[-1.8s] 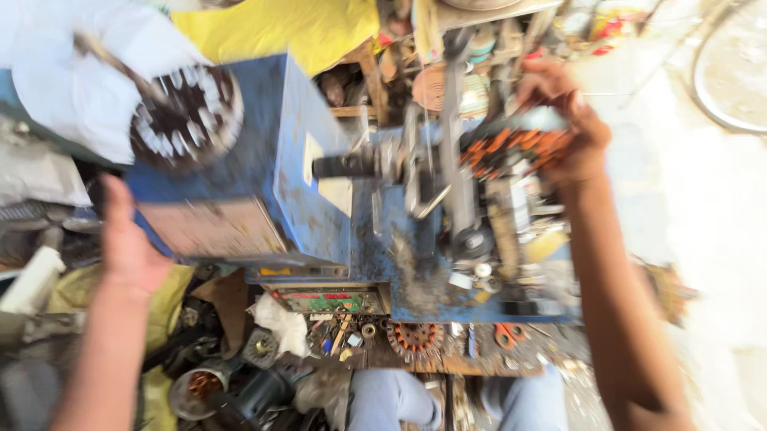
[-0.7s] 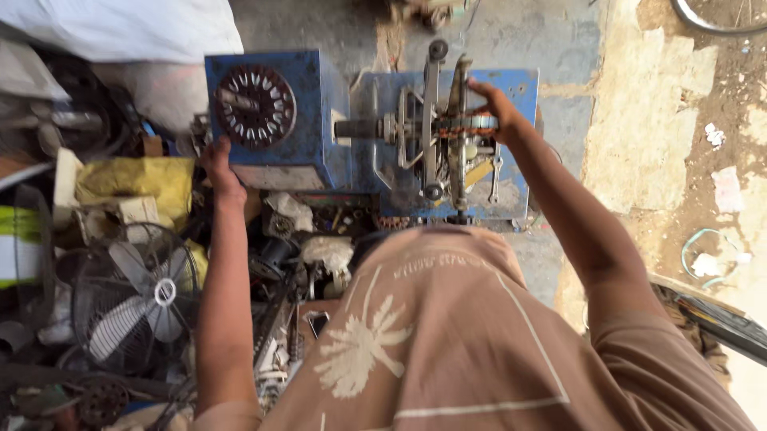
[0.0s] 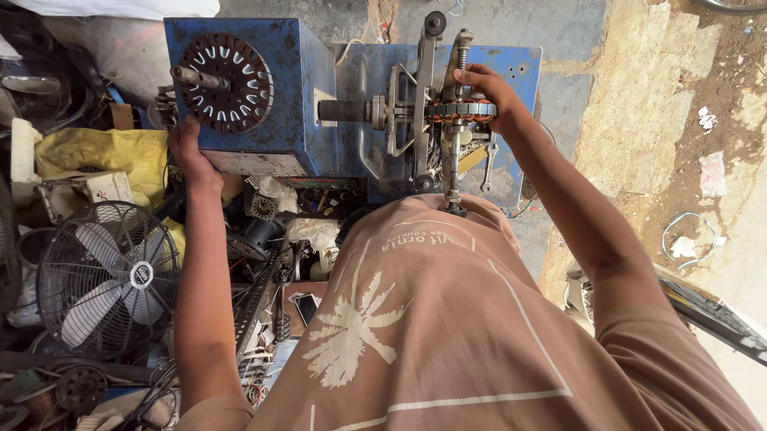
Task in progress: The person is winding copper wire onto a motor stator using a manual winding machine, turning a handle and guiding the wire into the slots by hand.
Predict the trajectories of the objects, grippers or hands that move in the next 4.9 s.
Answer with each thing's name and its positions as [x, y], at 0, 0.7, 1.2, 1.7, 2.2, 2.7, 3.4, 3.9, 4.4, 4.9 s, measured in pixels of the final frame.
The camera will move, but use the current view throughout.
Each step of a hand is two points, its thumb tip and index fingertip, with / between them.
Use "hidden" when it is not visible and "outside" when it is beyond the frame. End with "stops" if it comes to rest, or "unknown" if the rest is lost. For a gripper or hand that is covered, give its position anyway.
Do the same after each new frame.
left hand: [190, 120]/[187, 110] [193, 116]/[197, 103] [195, 117]/[193, 105] [196, 116]/[199, 104] [195, 116]/[200, 103] [195, 116]/[201, 104] [194, 116]/[196, 103] [196, 119]/[203, 108] [193, 121]/[188, 114] [185, 118]/[190, 112]
right hand: [458, 72]/[460, 67] [462, 67]/[463, 66] [463, 65]/[462, 65] [463, 66]/[463, 66] [463, 65]/[462, 67] [464, 65]/[461, 69] [465, 66]/[463, 70] [464, 69]/[464, 72] [465, 70]/[462, 86] [464, 69]/[460, 85]

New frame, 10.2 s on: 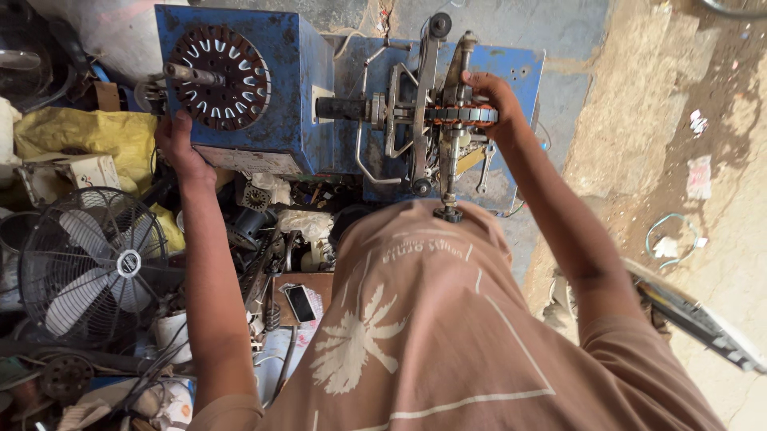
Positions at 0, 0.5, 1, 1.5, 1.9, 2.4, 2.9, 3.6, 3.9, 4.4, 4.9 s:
motor stator with copper windings: [463, 115] [454, 119] [471, 121] [492, 124] [480, 115] [486, 117] [477, 119] [480, 123] [470, 126] [472, 121] [471, 113]
left hand: [182, 115]/[183, 99] [163, 118]/[156, 112] [528, 117]/[526, 88] [469, 79]/[470, 90] [490, 97]/[477, 92] [466, 128]/[463, 125] [444, 178]/[452, 176] [463, 69]/[454, 73] [467, 56]/[457, 70] [462, 45]/[454, 60] [463, 34]/[455, 44]
right hand: [475, 77]/[472, 79] [433, 131]/[477, 92] [456, 114]/[477, 96] [479, 130]/[508, 109] [501, 119]/[502, 95] [507, 98]/[491, 109] [488, 134]/[498, 123] [466, 154]/[475, 133] [478, 137]/[499, 119] [490, 126]/[507, 112] [521, 95]/[503, 103]

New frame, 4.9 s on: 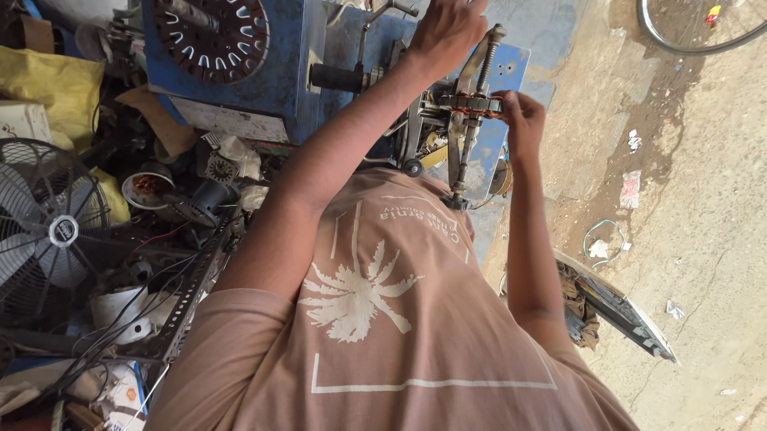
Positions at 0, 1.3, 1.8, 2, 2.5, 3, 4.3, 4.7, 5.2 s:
right hand: [516, 93]/[497, 99] [479, 104]/[471, 98] [474, 109]/[468, 102] [471, 109]/[468, 107] [468, 104]/[466, 104] [541, 68]/[527, 65] [451, 76]/[463, 61] [451, 78]/[461, 58] [447, 79]/[459, 54]

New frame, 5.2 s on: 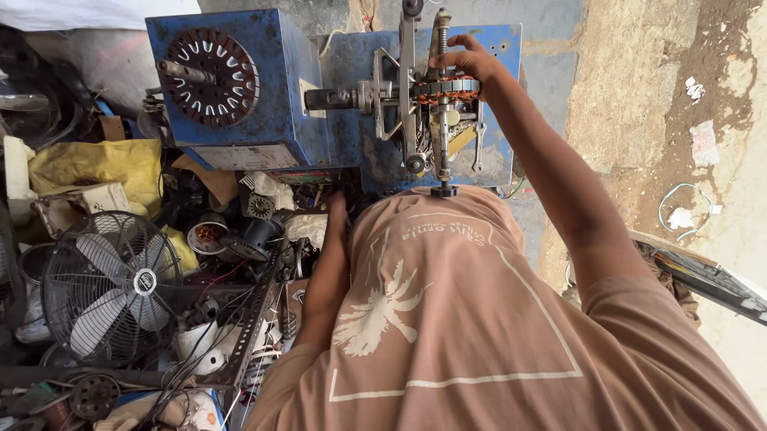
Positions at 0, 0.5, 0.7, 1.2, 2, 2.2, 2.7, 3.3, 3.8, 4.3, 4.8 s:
left hand: [345, 168]/[337, 169] [296, 174]/[297, 174] [189, 163]/[192, 154] [173, 116]/[179, 103] [174, 117]/[183, 102] [172, 116]/[181, 101] [164, 116]/[175, 101] stops

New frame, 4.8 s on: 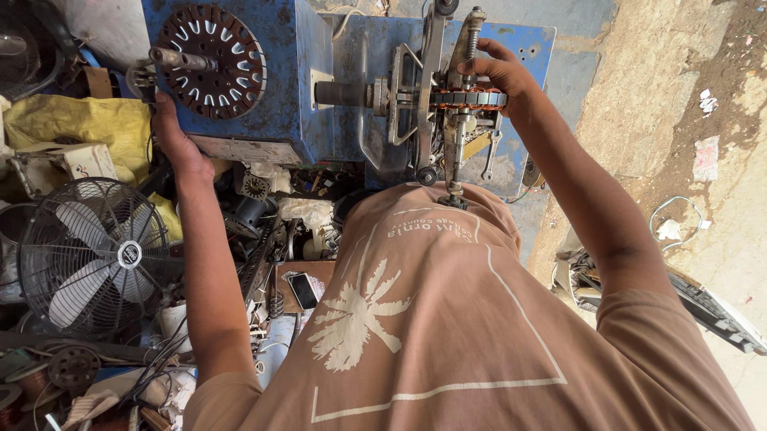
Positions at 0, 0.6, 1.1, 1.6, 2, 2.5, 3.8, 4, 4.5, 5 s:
motor stator with copper windings: [470, 99] [468, 100] [466, 102] [466, 100] [467, 97] [459, 92] [471, 94] [472, 91] [490, 82] [472, 98]
left hand: [157, 98]/[170, 79] [157, 97]/[165, 77] [155, 98]/[167, 75] [158, 97]/[168, 77] [159, 97]/[169, 80] [149, 95]/[161, 74] [157, 98]/[163, 78] [158, 93]/[177, 99] [171, 103]/[177, 93] [157, 96]/[166, 86]
right hand: [465, 71]/[467, 44] [464, 72]/[467, 45] [462, 74]/[468, 46] [462, 72]/[468, 44] [463, 69]/[468, 41] [459, 67]/[463, 39] [470, 65]/[467, 42] [475, 60]/[468, 46] [478, 50]/[477, 28] [466, 69]/[469, 43]

